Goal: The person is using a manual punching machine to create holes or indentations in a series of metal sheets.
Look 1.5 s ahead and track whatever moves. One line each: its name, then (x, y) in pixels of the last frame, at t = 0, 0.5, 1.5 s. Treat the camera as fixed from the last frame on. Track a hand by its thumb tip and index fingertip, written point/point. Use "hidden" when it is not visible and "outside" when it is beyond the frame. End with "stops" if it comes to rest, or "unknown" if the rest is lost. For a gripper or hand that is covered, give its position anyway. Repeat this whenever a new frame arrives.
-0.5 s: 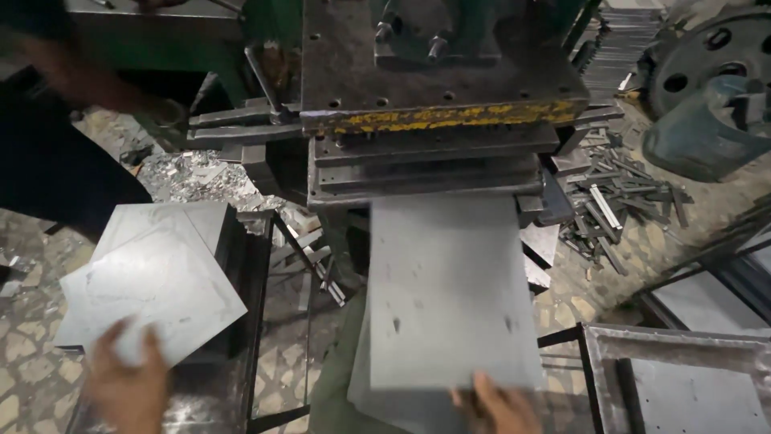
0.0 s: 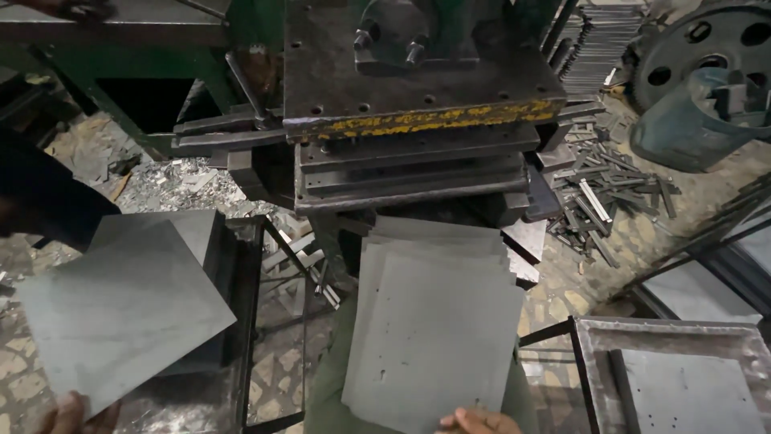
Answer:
plain gray metal sheet: (124, 313) (181, 295) (371, 233)
right hand: (465, 404)/(452, 410) (425, 400)/(413, 391) (443, 332)/(428, 319)

